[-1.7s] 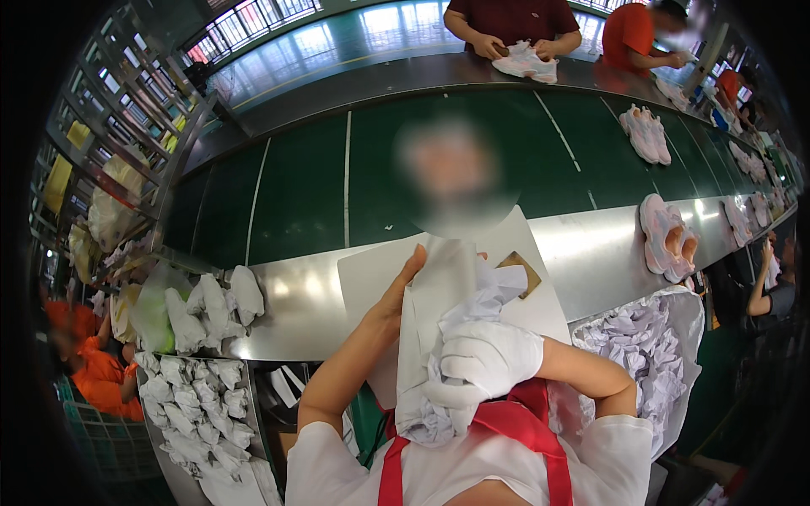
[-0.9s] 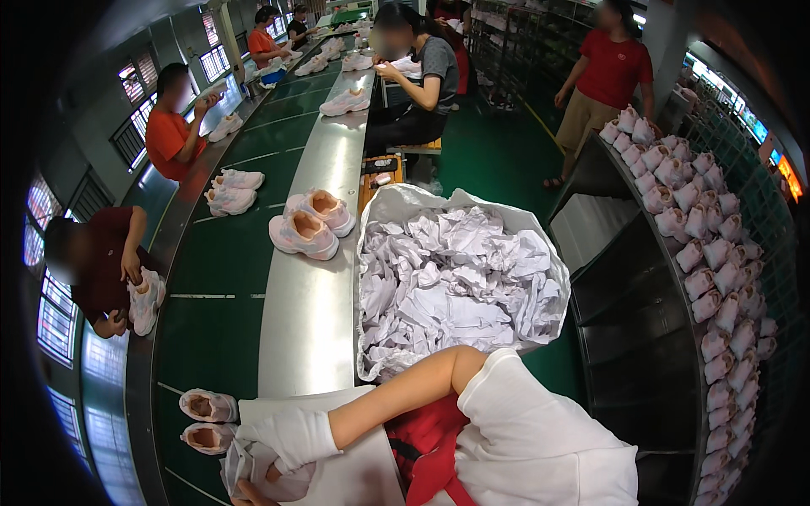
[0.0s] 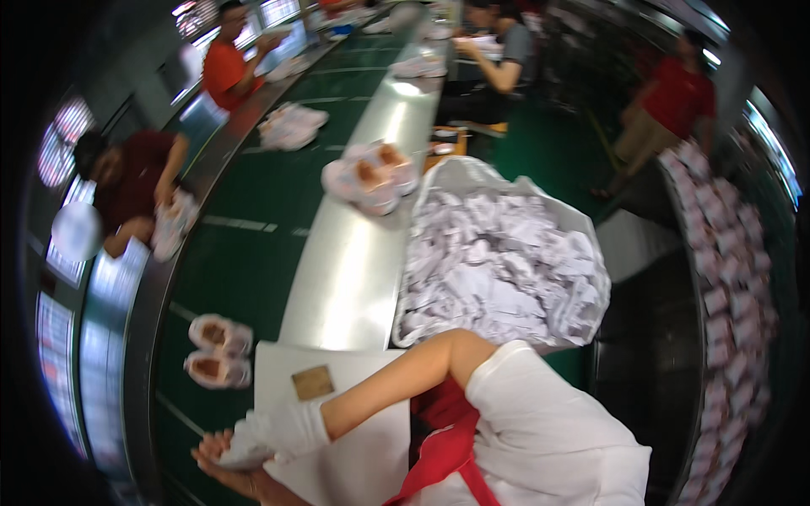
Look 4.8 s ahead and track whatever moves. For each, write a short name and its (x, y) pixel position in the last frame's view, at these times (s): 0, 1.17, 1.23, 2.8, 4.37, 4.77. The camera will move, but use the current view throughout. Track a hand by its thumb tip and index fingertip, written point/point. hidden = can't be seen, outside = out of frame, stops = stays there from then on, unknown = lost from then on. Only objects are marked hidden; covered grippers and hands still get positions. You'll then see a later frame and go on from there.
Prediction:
white paper sheet: hidden (346, 420) (346, 420) (352, 417) (342, 444) (343, 445)
pink sneaker: (218, 371) (239, 357) (237, 364) (237, 318) stops
flat brass weight: (313, 382) (313, 382) (313, 382) (339, 370) (314, 372) (314, 372)
left hand: (192, 447)/(213, 445) (211, 340)/(217, 338) (217, 346)/(217, 343) (323, 395)/(316, 387) (301, 402)/(302, 409) (317, 403)/(311, 403)
right hand: (277, 461)/(248, 439) (239, 353)/(236, 346) (235, 353)/(231, 346) (335, 374)/(325, 368) (499, 281)/(506, 271) (506, 238)/(513, 241)

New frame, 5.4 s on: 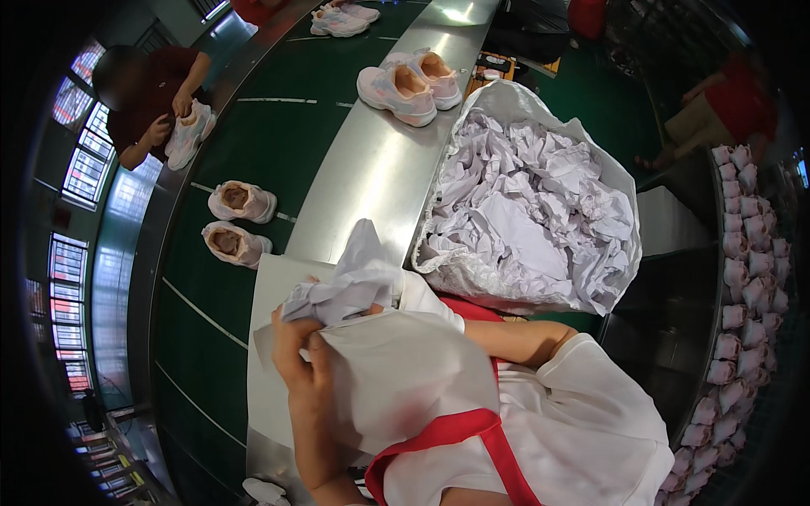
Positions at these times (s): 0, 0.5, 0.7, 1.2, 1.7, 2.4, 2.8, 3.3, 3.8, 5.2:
white paper sheet: (386, 373) (277, 432) (323, 406) (282, 435) (363, 382) (338, 417) (315, 385) (369, 412) (348, 413) (274, 460)
crumpled tissue paper: (342, 281) (353, 246) (315, 309) (339, 279) (345, 253) (325, 308) (305, 296) (339, 342) hidden (209, 427)
crumpled tissue paper: hidden hidden hidden hidden hidden hidden hidden (523, 178) (293, 294) hidden
left hand: (315, 330)/(317, 327) (226, 317)/(239, 323) (261, 318)/(262, 299) (237, 354)/(247, 356) (345, 311)/(338, 311) (245, 325)/(260, 322) (230, 342)/(242, 359) (302, 359)/(305, 354) (239, 377)/(259, 380) (222, 432)/(223, 436)
right hand: (362, 311)/(340, 292) (375, 273)/(363, 259) (342, 333)/(332, 331) (363, 292)/(349, 276) (356, 248)/(340, 241) (343, 304)/(312, 306) (460, 224)/(479, 186) (557, 165)/(548, 167) (333, 303)/(306, 302) (222, 330)/(212, 319)

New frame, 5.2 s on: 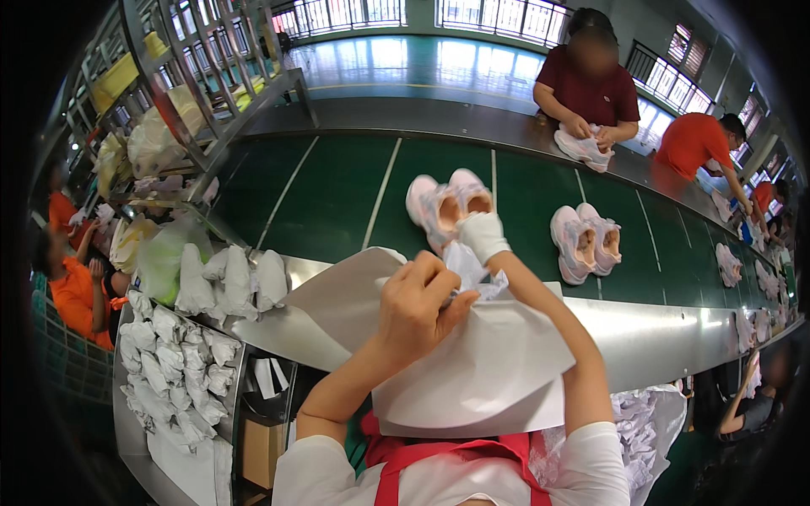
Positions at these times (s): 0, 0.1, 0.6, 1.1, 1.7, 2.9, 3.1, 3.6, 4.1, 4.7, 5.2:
white paper sheet: (449, 354) (433, 329) (465, 317) (487, 324) (459, 362) (494, 263) (536, 239) (504, 224) hidden hidden hidden
pink sneaker: (433, 211) (415, 217) (430, 209) stops
pink sneaker: (470, 196) (452, 207) (486, 226) (486, 226) (486, 226) (486, 226) (484, 221) (479, 221) (487, 233) (485, 234) hidden
crumpled tissue paper: (466, 268) (443, 251) hidden hidden hidden hidden hidden hidden hidden hidden hidden
left hand: (469, 288)/(455, 285) (443, 266)/(427, 269) (470, 247)/(464, 242) (516, 311)/(480, 241) (453, 274)/(496, 295) (472, 217)/(489, 233) (478, 251)/(479, 223) (488, 204)/(481, 193) (500, 211)/(499, 210) (489, 219)/(489, 206) (430, 235)/(421, 217)
right hand: (455, 229)/(462, 216) (439, 224)/(437, 206) (463, 342)/(504, 254) (483, 310)/(493, 273) (465, 395)/(451, 377) (493, 291)/(505, 263) (544, 269)/(554, 255) (520, 239)/(525, 231) (481, 231)/(478, 219) (492, 218)/(496, 211) (542, 319)/(557, 300)

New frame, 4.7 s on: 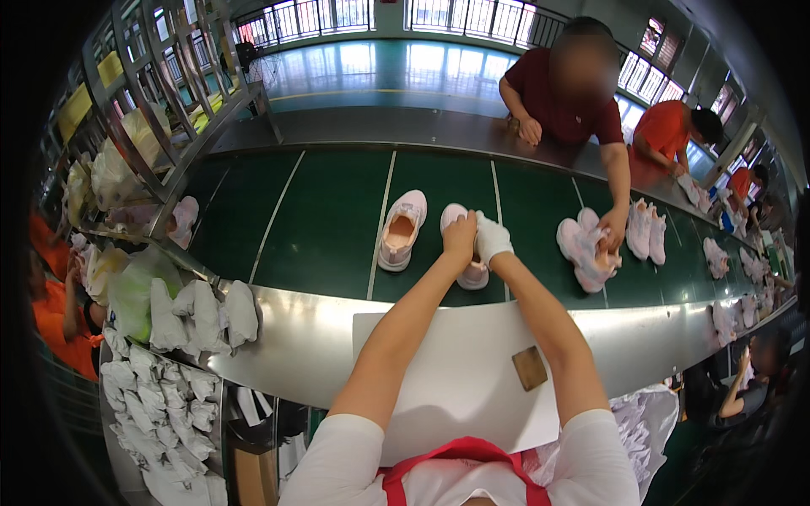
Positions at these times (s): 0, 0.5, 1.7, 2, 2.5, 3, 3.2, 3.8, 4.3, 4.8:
white paper sheet: (456, 379) (456, 379) (461, 397) (456, 399) (534, 455) (517, 444) (520, 433) (544, 472) (538, 482) (533, 481)
pink sneaker: (466, 249) hidden (528, 257) stops
crumpled tissue paper: hidden hidden hidden (594, 494) (598, 427) (595, 406) (600, 399) (571, 416) (564, 430) (566, 433)
crumpled tissue paper: hidden hidden hidden hidden hidden hidden hidden hidden (629, 438) (643, 417)
left hand: (470, 232)/(470, 217) (408, 250)/(398, 232) (484, 348)/(477, 347) (482, 347)/(475, 347) (554, 429)/(592, 387) (543, 383)/(546, 371) (533, 383)/(523, 379) (568, 406)/(540, 401) (556, 423)/(556, 389) (544, 434)/(565, 415)
right hand: (473, 231)/(477, 223) (530, 339)/(545, 318) (617, 424)/(632, 415) (596, 501)/(608, 501) (609, 433)/(606, 428) (636, 426)/(629, 414) (637, 427)/(615, 429) (613, 432)/(614, 430) (632, 443)/(631, 443) (675, 419)/(668, 436)

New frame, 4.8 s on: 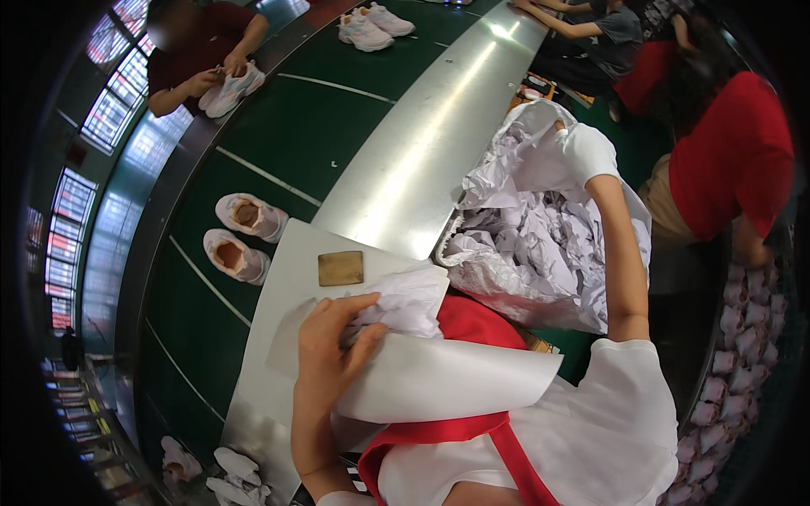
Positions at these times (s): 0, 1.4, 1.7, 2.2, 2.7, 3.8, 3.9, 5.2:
white paper sheet: (424, 377) (310, 328) (321, 345) (283, 325) (263, 322) hidden hidden hidden
pink sneaker: (235, 257) (235, 257) (235, 257) (235, 257) (235, 257) (271, 216) (273, 215) (269, 196)
left hand: (383, 329)/(372, 298) (329, 334)/(244, 288) (243, 341)/(303, 296) (273, 328)/(270, 299) (265, 310)/(251, 301) (250, 209)/(249, 207) (250, 206)/(249, 206) (300, 251)/(293, 245)
right hand: (552, 126)/(570, 143) (288, 331)/(264, 289) (327, 392)/(301, 396) (299, 358)/(268, 304) (297, 355)/(259, 304) (266, 217)/(266, 211) (269, 214)/(266, 207) (354, 265)/(340, 236)

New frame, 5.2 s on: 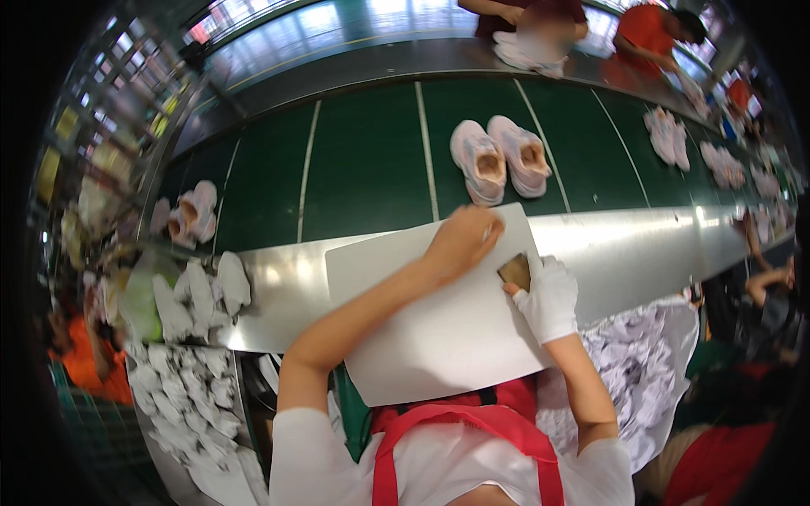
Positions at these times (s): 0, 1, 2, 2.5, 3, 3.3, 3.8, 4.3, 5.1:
white paper sheet: (437, 316) (442, 337) (447, 333) (453, 346) (479, 378) (473, 375) (463, 372) (460, 359) (458, 324)
crumpled tissue paper: hidden hidden hidden (664, 341) (558, 338) (539, 358) (531, 362) (547, 385) hidden
crumpled tissue paper: hidden hidden hidden hidden hidden hidden (682, 353) (628, 287) hidden
flat brass weight: (515, 273) (530, 282) (509, 281) (509, 281) (509, 281) (509, 281) (509, 281) (509, 281) hidden
left hand: (499, 234)/(499, 224) (482, 288)/(481, 287) (474, 285)/(474, 285) (477, 295)/(477, 295) (540, 378)/(532, 359) (521, 362)/(506, 337) (513, 365)/(498, 351) (524, 410)/(505, 381) (468, 307)/(456, 276)
right hand: (516, 284)/(531, 257) (558, 293)/(562, 273) (616, 353)/(633, 334) (679, 364)/(678, 366) (541, 352)/(550, 343) (611, 342)/(623, 328) (670, 372)/(677, 362) (623, 314)/(617, 299) (459, 379)/(512, 270)

